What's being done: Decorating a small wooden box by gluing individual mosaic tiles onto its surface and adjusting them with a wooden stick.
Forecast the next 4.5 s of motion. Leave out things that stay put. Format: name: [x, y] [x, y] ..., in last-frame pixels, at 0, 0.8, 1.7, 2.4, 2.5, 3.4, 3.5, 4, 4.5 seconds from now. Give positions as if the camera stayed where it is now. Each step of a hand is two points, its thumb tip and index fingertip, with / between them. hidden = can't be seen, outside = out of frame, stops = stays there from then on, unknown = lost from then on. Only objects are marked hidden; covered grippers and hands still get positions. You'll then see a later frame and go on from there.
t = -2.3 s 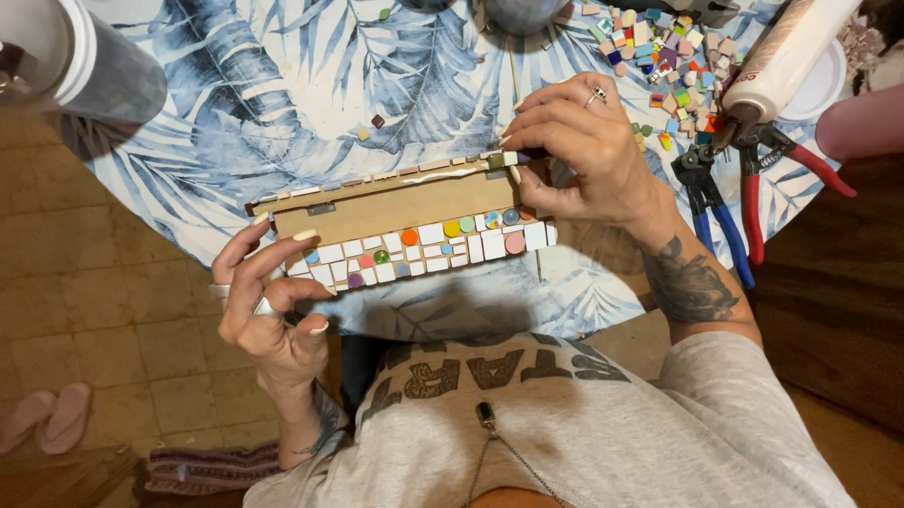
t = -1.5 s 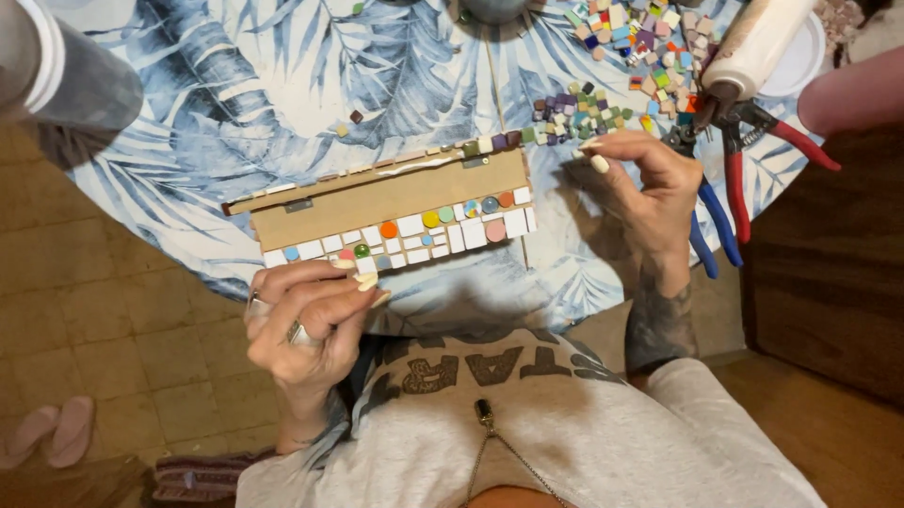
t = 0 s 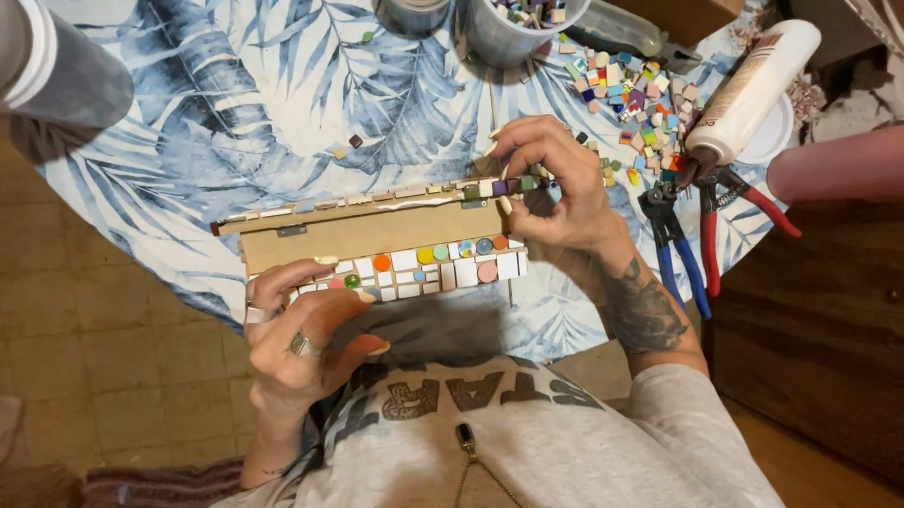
right hand: [496, 198]/[507, 178] [500, 196]/[509, 179] [499, 198]/[508, 176] [511, 192]/[521, 175] [509, 192]/[520, 175] [510, 195]/[519, 176] [511, 195]/[518, 176] [511, 196]/[521, 177] [545, 188]/[544, 141]

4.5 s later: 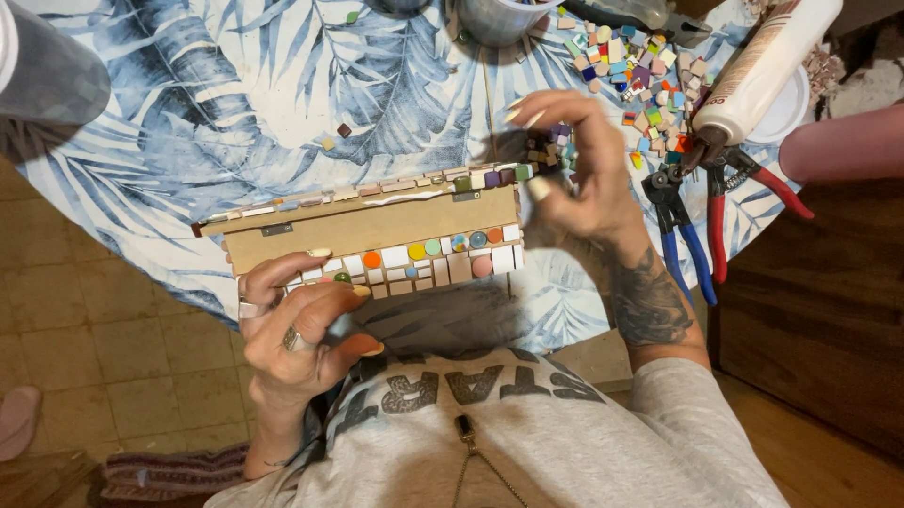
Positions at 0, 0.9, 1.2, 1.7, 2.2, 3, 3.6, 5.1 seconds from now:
left hand: [380, 349]/[352, 297] [372, 315]/[347, 320] [309, 310]/[325, 291] [340, 333]/[346, 315] [342, 332]/[347, 302] [337, 340]/[344, 316] [340, 338]/[344, 321] [353, 328]/[358, 314]
right hand: [538, 178]/[536, 128] [693, 162]/[683, 170] [704, 182]/[688, 191] [638, 211]/[631, 195] [584, 183]/[587, 174] [576, 183]/[584, 175] [545, 188]/[560, 179] [433, 200]/[431, 178]

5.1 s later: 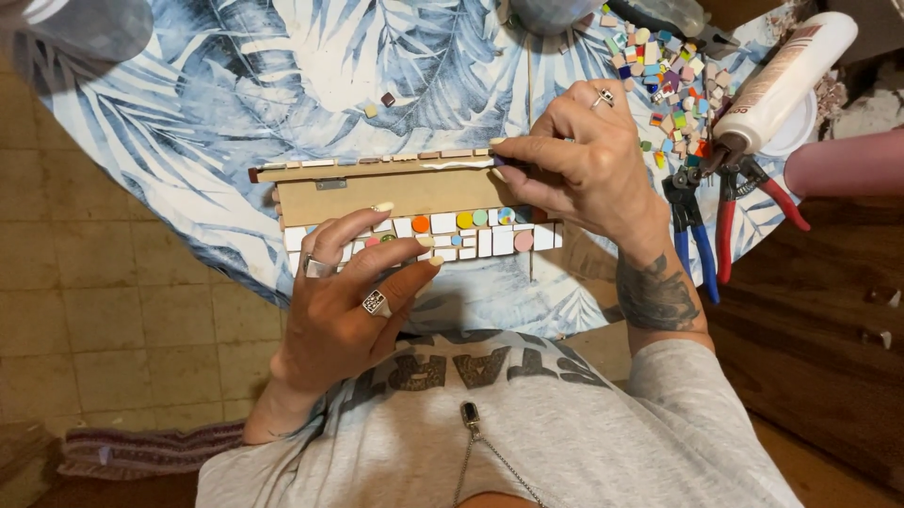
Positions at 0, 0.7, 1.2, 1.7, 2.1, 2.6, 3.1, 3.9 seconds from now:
small mint green mosaic tile: hidden hidden hidden hidden hidden hidden [637, 192] [575, 189]
left hand: [422, 275]/[430, 260] [422, 271]/[437, 260] [427, 271]/[439, 263] [469, 314]/[432, 303] [449, 274]/[465, 267] [452, 284]/[466, 270] [443, 286]/[457, 277] [411, 306]/[422, 293]
right hand: [496, 164]/[498, 141] [499, 160]/[505, 139] [545, 161]/[557, 113] [692, 141]/[693, 146] [629, 162]/[629, 143] [603, 168]/[613, 148] [636, 203]/[647, 175] [569, 194]/[584, 173]

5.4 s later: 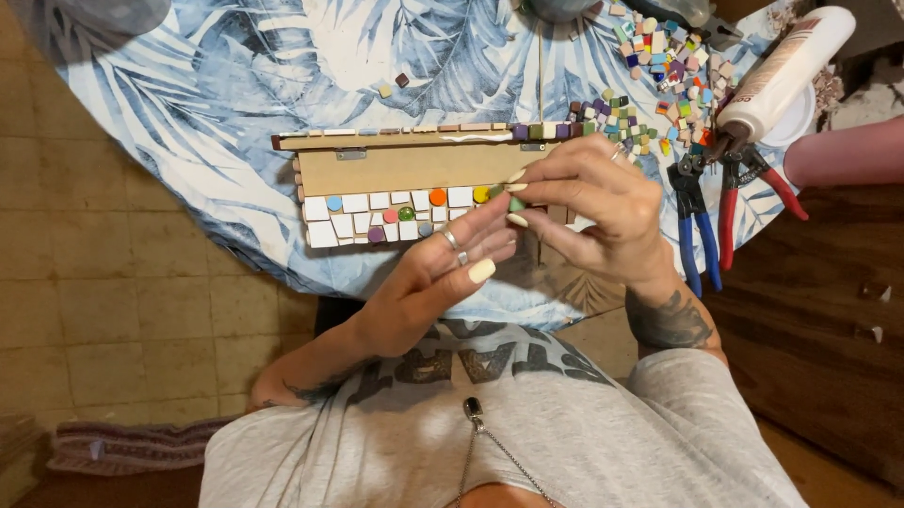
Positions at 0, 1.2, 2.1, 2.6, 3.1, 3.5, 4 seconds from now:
small mint green mosaic tile: [516, 203] [503, 131] stops
left hand: [483, 274]/[503, 200] [409, 295]/[436, 290] [413, 294]/[440, 288] [417, 295]/[444, 289] [422, 297]/[448, 291] [429, 295]/[455, 289] [434, 296]/[459, 290]
right hand: [519, 210]/[521, 191] [497, 133]/[505, 116] [485, 139]/[498, 113] [487, 130]/[502, 114] [496, 144]/[516, 109] [506, 132]/[519, 116] [507, 133]/[517, 118]

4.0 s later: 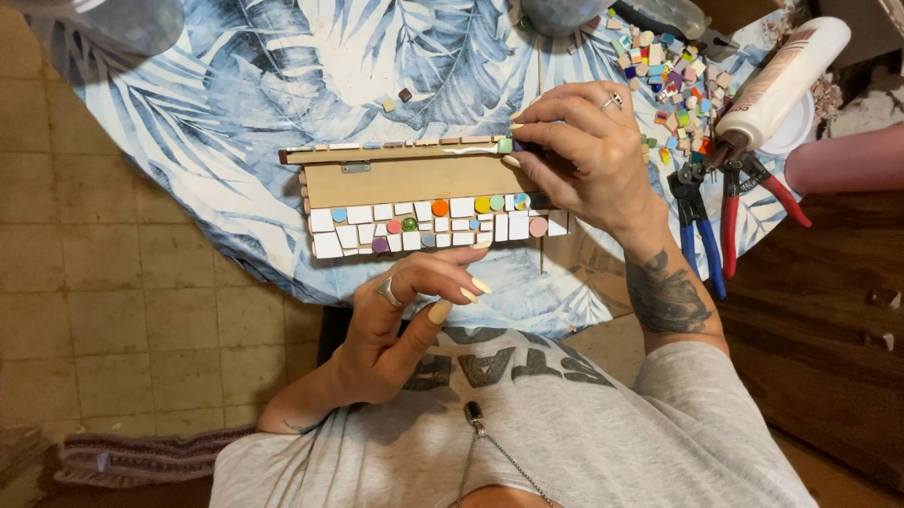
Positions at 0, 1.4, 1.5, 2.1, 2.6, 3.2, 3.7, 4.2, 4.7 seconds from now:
left hand: [439, 308]/[464, 303] [509, 174]/[503, 139] [510, 166]/[499, 135] [510, 157]/[508, 137] [512, 157]/[502, 136] [511, 159]/[508, 130] [532, 171]/[537, 117] [434, 189]/[367, 112] [549, 319]/[566, 361]
right hand: [509, 149]/[519, 134] [665, 216]/[618, 242] [663, 216]/[616, 241] [650, 209]/[615, 240] [648, 207]/[612, 238] [639, 205]/[604, 228] [643, 207]/[607, 235] [706, 208]/[655, 220] [678, 419]/[535, 314]

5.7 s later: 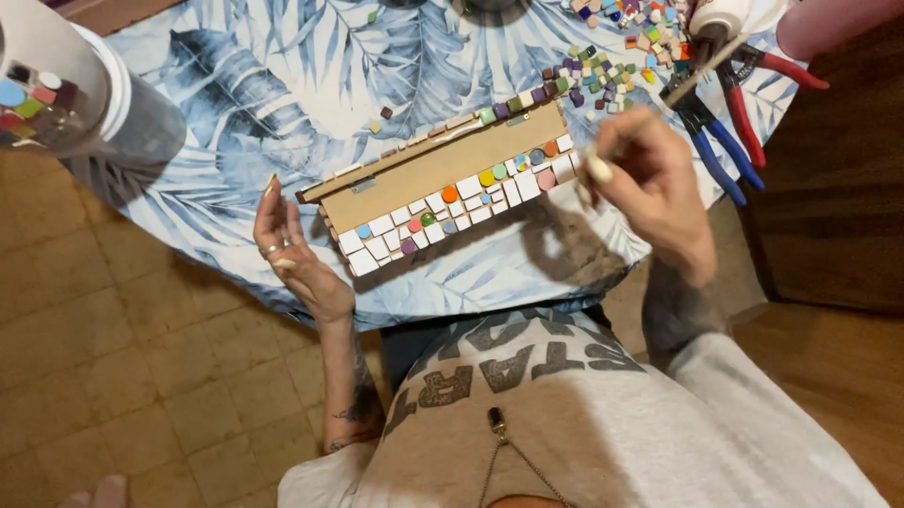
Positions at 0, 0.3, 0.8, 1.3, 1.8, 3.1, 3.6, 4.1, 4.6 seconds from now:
long thin wooden stick: [678, 93] [590, 47] [563, 50] [555, 46] [595, 268] [570, 268] [553, 275] [542, 281] [525, 285]
left hand: [275, 265]/[269, 197] [265, 259]/[272, 203] [267, 256]/[277, 205] [268, 254]/[281, 207] [267, 250]/[285, 205] [278, 242]/[299, 210] stops
right hand: [592, 161]/[596, 156] [512, 105]/[514, 102] [495, 107]/[501, 103] [491, 109]/[494, 103] [506, 196]/[518, 196] [500, 177]/[507, 186] [481, 188]/[491, 192] [463, 197]/[473, 201] [444, 204]/[455, 208]

